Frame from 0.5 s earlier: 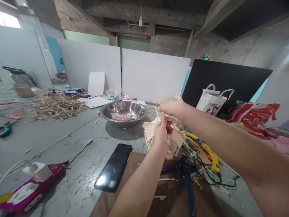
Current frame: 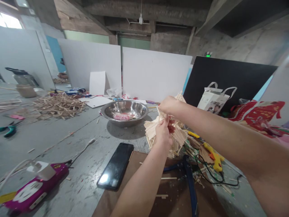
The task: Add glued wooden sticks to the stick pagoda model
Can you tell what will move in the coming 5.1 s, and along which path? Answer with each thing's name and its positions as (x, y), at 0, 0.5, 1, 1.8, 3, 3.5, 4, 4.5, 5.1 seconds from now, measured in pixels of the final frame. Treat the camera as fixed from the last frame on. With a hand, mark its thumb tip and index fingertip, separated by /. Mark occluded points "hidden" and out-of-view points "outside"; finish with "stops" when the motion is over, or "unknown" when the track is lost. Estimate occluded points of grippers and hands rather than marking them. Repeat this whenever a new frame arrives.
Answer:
left hand: (168, 115)/(171, 119) (168, 115)/(171, 118) (168, 115)/(171, 118) (168, 115)/(171, 118) (167, 115)/(171, 117) (162, 120)/(168, 119) (160, 119)/(163, 123) (160, 119)/(160, 116) (160, 118)/(163, 116)

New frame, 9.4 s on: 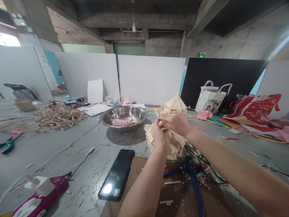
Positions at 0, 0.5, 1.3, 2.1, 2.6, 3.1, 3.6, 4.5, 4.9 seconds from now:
left hand: (158, 120)/(161, 119) (158, 120)/(161, 119) (158, 120)/(159, 119) (161, 123)/(164, 123) (163, 123)/(165, 125) (175, 131)/(175, 136) (187, 162)/(186, 173) (167, 138)/(167, 140) (168, 123)/(167, 126)
right hand: (164, 121)/(160, 118) (163, 120)/(160, 118) (164, 121)/(160, 115) (168, 131)/(165, 125) (172, 138)/(168, 135) (182, 143)/(178, 142) (186, 146)/(184, 147) (180, 199)/(180, 203) (182, 188)/(176, 188)

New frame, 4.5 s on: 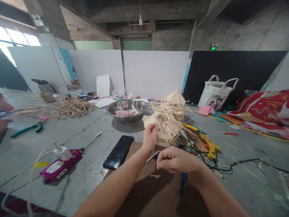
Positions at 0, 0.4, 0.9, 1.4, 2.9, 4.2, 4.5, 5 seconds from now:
left hand: (159, 126)/(159, 128) (161, 113)/(161, 116) (162, 114)/(161, 117) (176, 137)/(177, 141) (187, 172)/(183, 171) stops
right hand: (158, 167)/(159, 171) (161, 160)/(158, 161) (162, 154)/(160, 157) (176, 126)/(173, 127) (168, 114)/(165, 109) (173, 112)/(171, 112) (176, 113)/(174, 109) (180, 106)/(177, 105)

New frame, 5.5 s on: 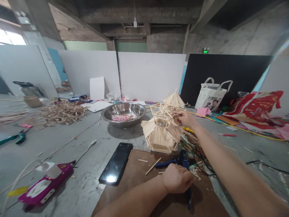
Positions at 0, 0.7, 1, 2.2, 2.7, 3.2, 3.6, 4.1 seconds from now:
left hand: (193, 181)/(188, 180) (193, 181)/(189, 181) (193, 181)/(188, 180) (192, 179)/(188, 178) (179, 144)/(181, 150) (186, 147)/(187, 147) (173, 134)/(174, 139) (189, 149)/(186, 155)
right hand: (174, 117)/(172, 116) (181, 103)/(175, 111) (181, 102)/(173, 110) (180, 127)/(182, 129) (186, 143)/(180, 143) (192, 136)/(172, 137) (190, 141)/(173, 146) (189, 138)/(180, 139)

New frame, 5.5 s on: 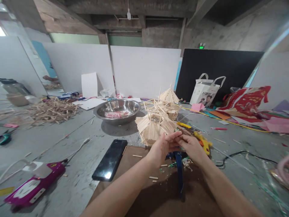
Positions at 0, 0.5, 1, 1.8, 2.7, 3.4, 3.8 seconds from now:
short wooden stick: (163, 165) (163, 165) (163, 165) (163, 165) (163, 165) (156, 168) (166, 148)
left hand: (165, 132)/(180, 133) (168, 138)/(168, 142) (166, 143)/(165, 143) (142, 128)/(149, 130) (129, 119)/(131, 118) (134, 115)/(136, 113) (161, 128)/(162, 128)
right hand: (175, 138)/(172, 140) (169, 125)/(168, 121) (163, 118)/(163, 120) (162, 119)/(160, 119) (161, 144)/(160, 146) (161, 166)/(161, 168) (167, 143)/(167, 144)

